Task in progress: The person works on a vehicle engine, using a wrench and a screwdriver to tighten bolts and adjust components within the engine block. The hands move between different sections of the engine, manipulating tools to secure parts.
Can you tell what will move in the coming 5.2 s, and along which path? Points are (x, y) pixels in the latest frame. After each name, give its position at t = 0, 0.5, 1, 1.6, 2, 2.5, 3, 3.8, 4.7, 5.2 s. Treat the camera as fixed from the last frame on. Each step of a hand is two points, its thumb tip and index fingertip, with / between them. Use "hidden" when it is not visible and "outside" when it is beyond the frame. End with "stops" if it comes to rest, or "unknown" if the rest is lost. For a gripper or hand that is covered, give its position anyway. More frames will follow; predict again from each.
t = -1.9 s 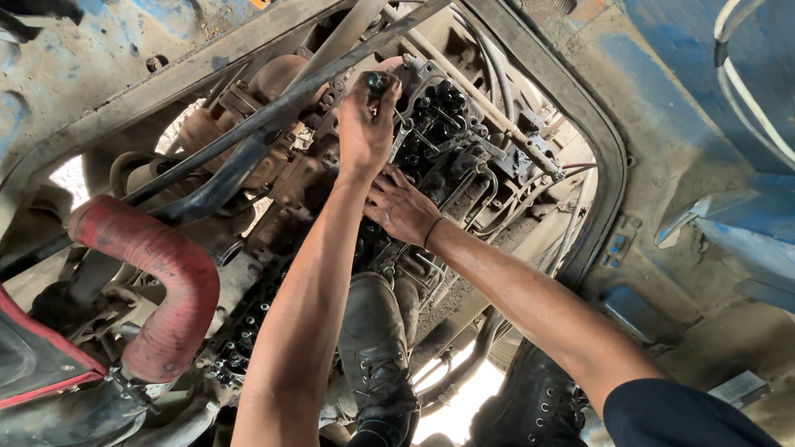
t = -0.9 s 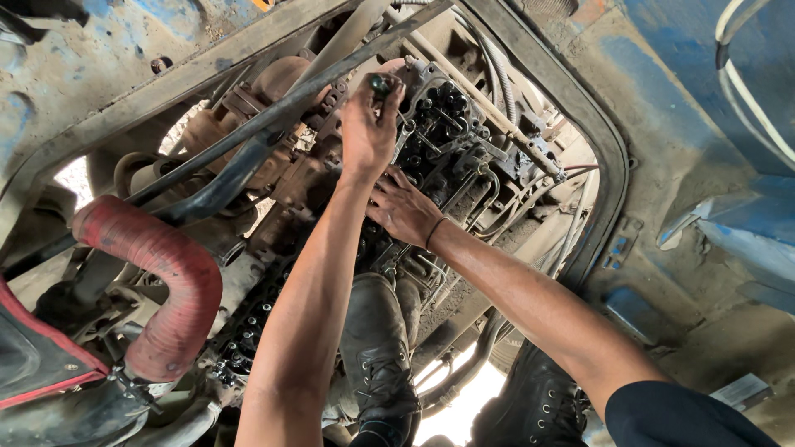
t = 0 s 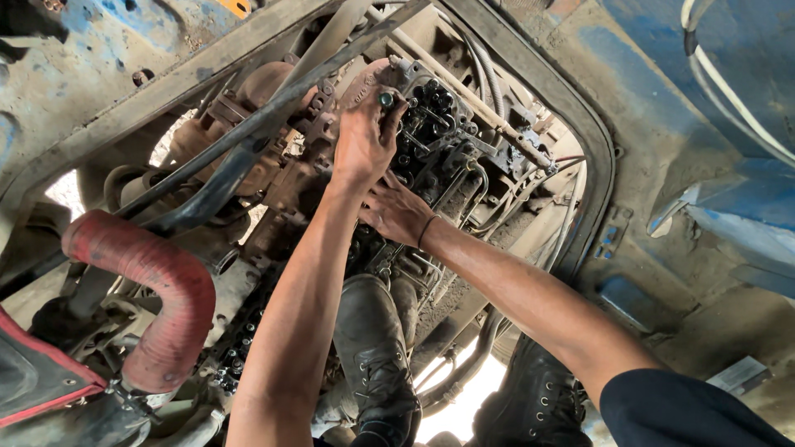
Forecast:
silver ring wrench: (384, 175) (382, 188) (385, 185) (385, 184) (381, 196) stops
left hand: (400, 104)/(400, 80) (401, 103)/(399, 83) (399, 107)/(397, 89) (401, 109)/(397, 87) (401, 106)/(399, 93) (400, 109)/(398, 87) (400, 106)/(400, 89) (398, 111)/(395, 91) stops
right hand: (365, 214)/(345, 205) (371, 221)/(359, 209) (384, 225)/(381, 217) (378, 225)/(378, 217) (443, 161)/(429, 158) (463, 128)/(470, 131) (461, 133)/(465, 134) (454, 140)/(461, 132) (459, 135)/(454, 133) (451, 131)/(463, 139)

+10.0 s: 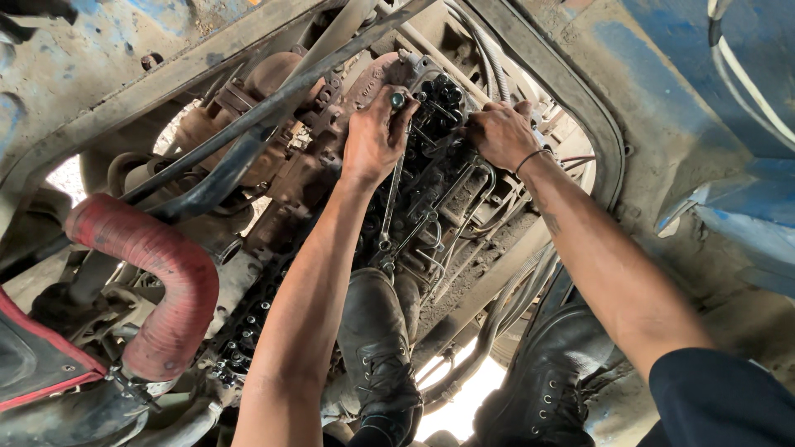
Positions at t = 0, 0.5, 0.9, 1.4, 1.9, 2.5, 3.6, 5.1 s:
silver ring wrench: (393, 191) (393, 191) (393, 191) (393, 191) (393, 191) (393, 191) (389, 196) (378, 201)
metal feeler gauge: (457, 135) (456, 138) (461, 137) (460, 136) (458, 136) (481, 136) stops
right hand: (465, 132)/(474, 134) (465, 131)/(474, 133) (467, 130)/(478, 132) (464, 129)/(477, 134) (461, 130)/(467, 129) (431, 164)/(434, 163) (385, 188)/(386, 203) (369, 188)/(363, 185)

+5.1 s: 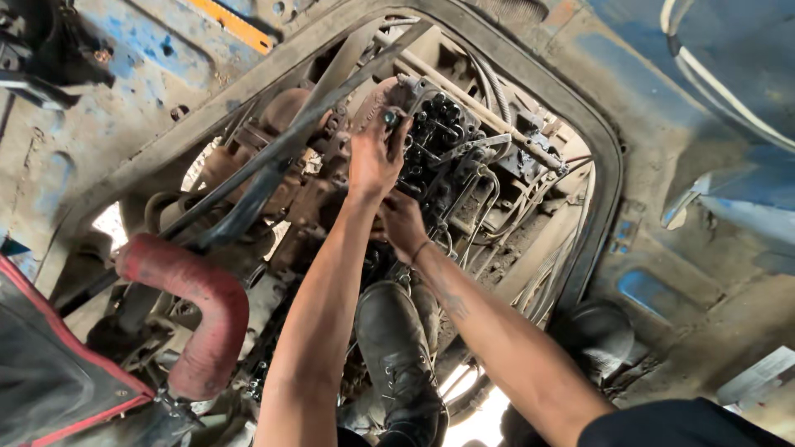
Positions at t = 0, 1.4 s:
silver ring wrench: (381, 211) (398, 174)
left hand: (406, 120)/(399, 97) (281, 199)/(241, 163)
right hand: (376, 199)/(370, 197) (394, 204)/(373, 234)

